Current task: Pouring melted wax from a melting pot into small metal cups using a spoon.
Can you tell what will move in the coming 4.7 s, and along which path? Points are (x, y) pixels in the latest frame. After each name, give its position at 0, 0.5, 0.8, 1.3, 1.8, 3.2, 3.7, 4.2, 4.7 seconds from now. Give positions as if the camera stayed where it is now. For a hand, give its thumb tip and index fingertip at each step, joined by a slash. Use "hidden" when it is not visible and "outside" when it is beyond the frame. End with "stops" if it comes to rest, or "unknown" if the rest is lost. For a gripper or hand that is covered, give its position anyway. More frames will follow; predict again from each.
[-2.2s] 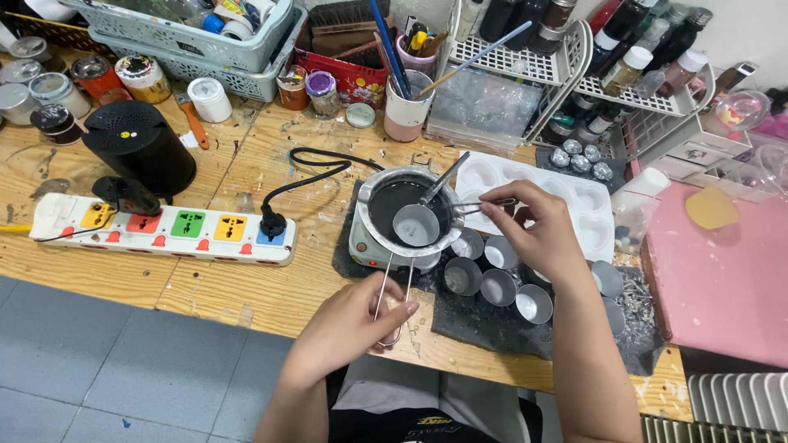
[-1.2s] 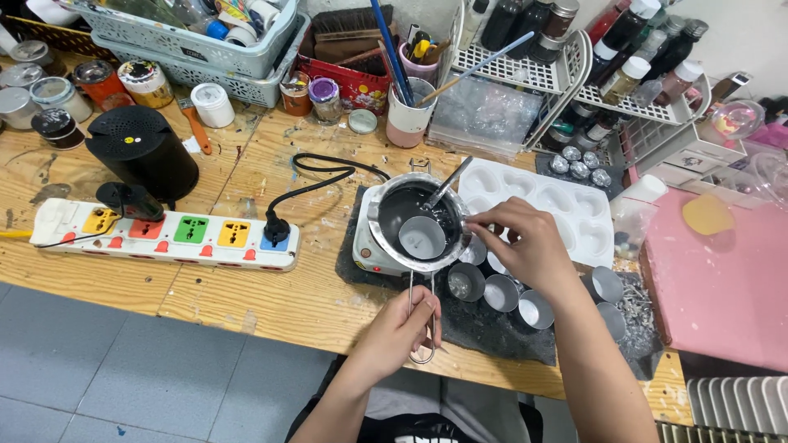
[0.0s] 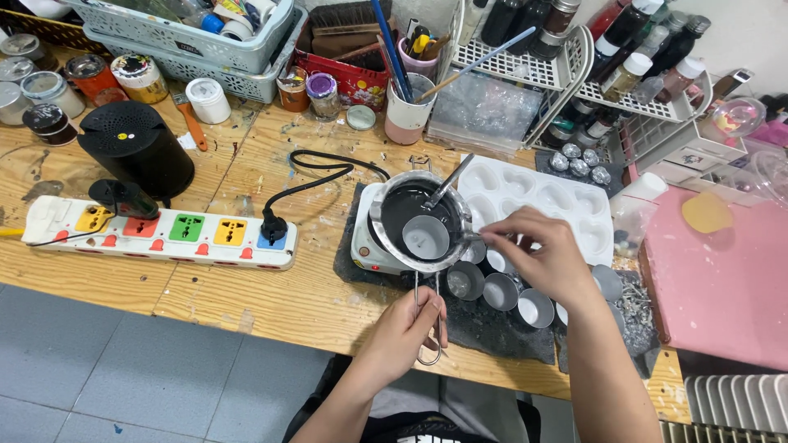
metal tweezers: (475, 237) (472, 236) (471, 224) (480, 226) (476, 241) (496, 241) (506, 257) (499, 257) (487, 260)
right hand: (489, 239)/(484, 231) (480, 236)/(477, 230) (483, 228)/(482, 221) (494, 229)/(492, 221) (494, 256)/(475, 243) (532, 266)/(523, 252) (533, 273)/(529, 260) (523, 256)/(520, 241) (450, 165)/(450, 172)

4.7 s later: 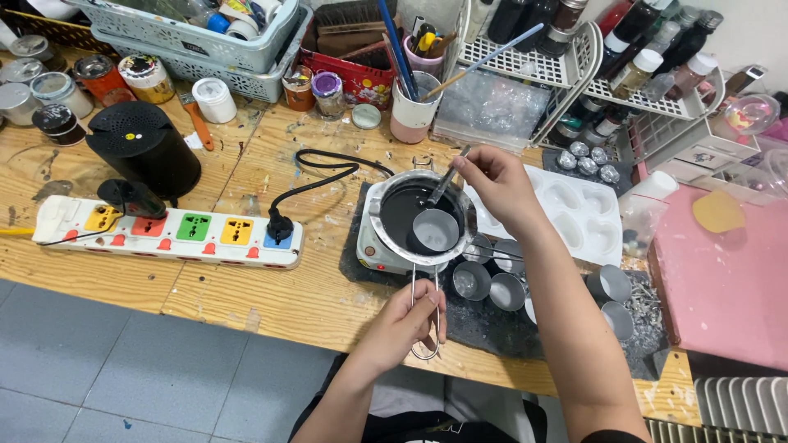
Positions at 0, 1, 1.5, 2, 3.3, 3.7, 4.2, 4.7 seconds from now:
metal spoon: (445, 182) (447, 191) (470, 213) (465, 202) (463, 227) (440, 252) (454, 218) (462, 201)
small metal cup: (435, 230) (440, 221) (445, 227) (412, 226) (412, 202) (408, 204) (411, 200) (422, 219)
left hand: (435, 295)/(442, 308) (409, 272)/(428, 304) (409, 271)/(427, 306) (412, 273)/(429, 306) (411, 272)/(428, 306) (411, 272)/(430, 306) (408, 270)/(423, 306) (403, 269)/(416, 304)
right hand: (459, 162)/(458, 169) (480, 204)/(467, 194) (494, 228)/(488, 216) (486, 186)/(476, 188) (480, 238)/(489, 235) (451, 247)/(465, 253) (509, 196)/(497, 208) (492, 201)/(490, 201)

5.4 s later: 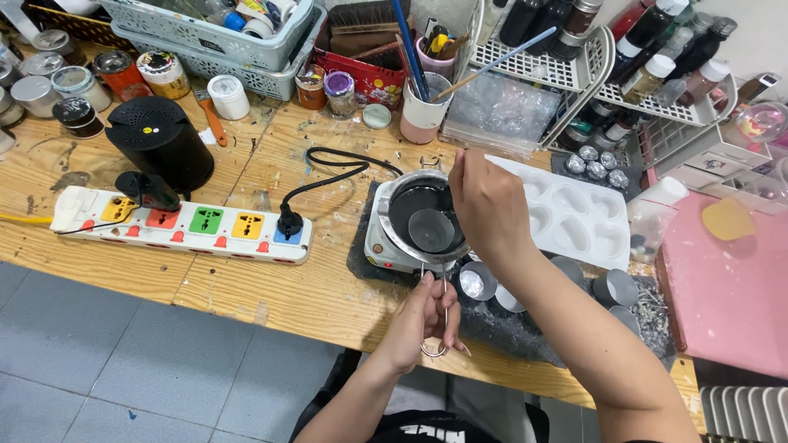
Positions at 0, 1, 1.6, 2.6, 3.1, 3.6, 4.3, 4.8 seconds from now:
metal spoon: (448, 197) (453, 171) (467, 209) (424, 189) (429, 220) (463, 195) (472, 200) (473, 202)
small metal cup: (431, 230) (452, 218) (443, 232) (455, 231) (456, 230) (460, 226) (429, 234) (427, 229)
left hand: (422, 272)/(443, 307) (417, 270)/(432, 308) (415, 269)/(430, 308) (405, 265)/(401, 305) (390, 254)/(377, 290) (384, 250)/(374, 290) stops
right hand: (455, 157)/(469, 176) (465, 155)/(471, 157) (479, 151)/(487, 170) (432, 159)/(443, 166) (427, 214)/(437, 212) (471, 199)/(476, 191) (498, 206)/(503, 204) (490, 222)/(493, 210)

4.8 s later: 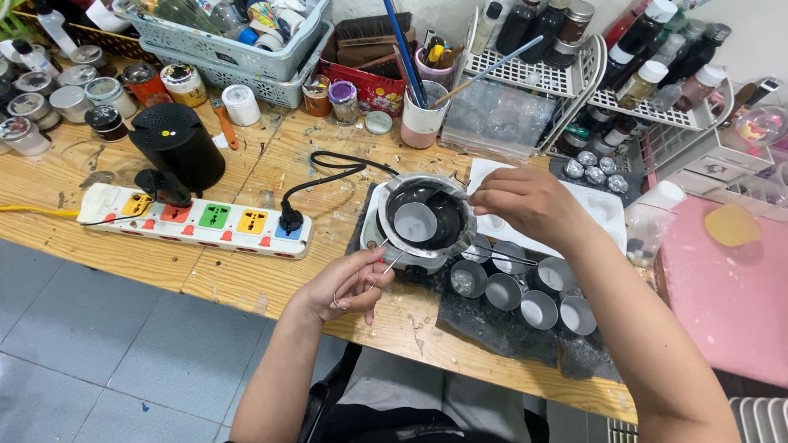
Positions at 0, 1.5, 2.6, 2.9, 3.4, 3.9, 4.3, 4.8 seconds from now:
metal spoon: (458, 196) (472, 208) (460, 212) (454, 188) (427, 195) (426, 224) (453, 207) (471, 207)
small metal cup: (415, 221) (413, 207) (436, 207) (433, 209) (426, 217) (425, 232) (438, 233) (420, 226)
left hand: (377, 245)/(363, 281) (386, 251)/(378, 288) (358, 256)/(376, 263) (339, 220)/(338, 220) (343, 201)/(341, 203) (345, 199)/(343, 203) (343, 212)/(341, 213) (377, 277)/(382, 273)
right hand: (474, 215)/(477, 204) (493, 214)/(500, 214) (484, 203)/(486, 201) (468, 174)/(474, 175) (427, 179)/(439, 179) (436, 223)/(442, 220) (476, 205)/(485, 202) (507, 185)/(504, 195)

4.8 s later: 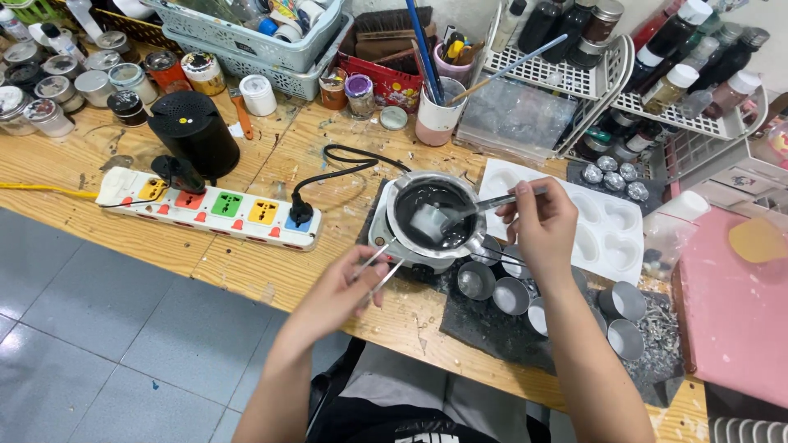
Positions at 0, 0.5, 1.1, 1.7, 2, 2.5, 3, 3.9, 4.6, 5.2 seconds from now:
metal spoon: (483, 206) (466, 220) (481, 215) (481, 221) (485, 217) (470, 231) (452, 223) (456, 232) stops
left hand: (384, 271)/(389, 268) (404, 291)/(419, 278) (448, 294)/(463, 300) (454, 298)/(469, 306) (454, 298)/(468, 307) (454, 300)/(470, 308) (454, 300)/(470, 309) (455, 301)/(472, 311) (454, 301)/(470, 311) (445, 294)/(467, 308)
right hand: (521, 185)/(517, 195) (484, 229)/(488, 227) (528, 209)/(522, 213) (505, 208)/(500, 217) (527, 212)/(521, 218) (497, 244)/(498, 246) (470, 238)/(468, 234) (477, 243)/(477, 241) (493, 241)/(489, 241) (492, 237)/(487, 240)

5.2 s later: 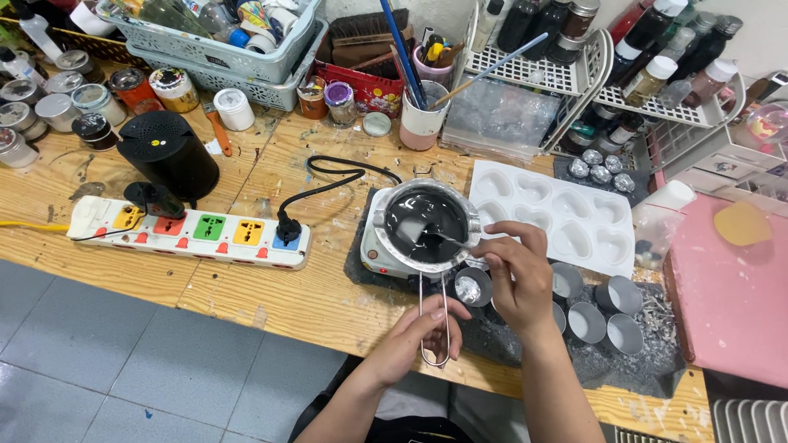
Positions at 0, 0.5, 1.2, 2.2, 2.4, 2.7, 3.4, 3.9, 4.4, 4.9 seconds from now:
metal spoon: (452, 241) (459, 242) (462, 248) (463, 256) (464, 252) (453, 234) (481, 239) (479, 235) (472, 226) (473, 237)
small metal cup: (412, 230) (428, 236) (430, 243) (427, 247) (436, 244) (431, 233) (432, 241) (413, 240) (420, 237) (420, 238)
white power strip with coloured sockets: (188, 233) (188, 233) (177, 243) (162, 239) stops
left hand: (439, 308)/(463, 319) (411, 296)/(434, 314) (336, 261)/(308, 246) (419, 304)/(445, 328) (447, 303)/(469, 318) (453, 300)/(462, 314) (450, 301)/(458, 320) stops
right hand: (483, 249)/(479, 252) (485, 247)/(481, 251) (487, 251)/(481, 256) (496, 257)/(488, 263) (488, 256)/(485, 259) (469, 253)/(470, 250) (514, 221)/(502, 229) (527, 220)/(508, 227) (501, 238)/(499, 243) (501, 224)/(487, 231)

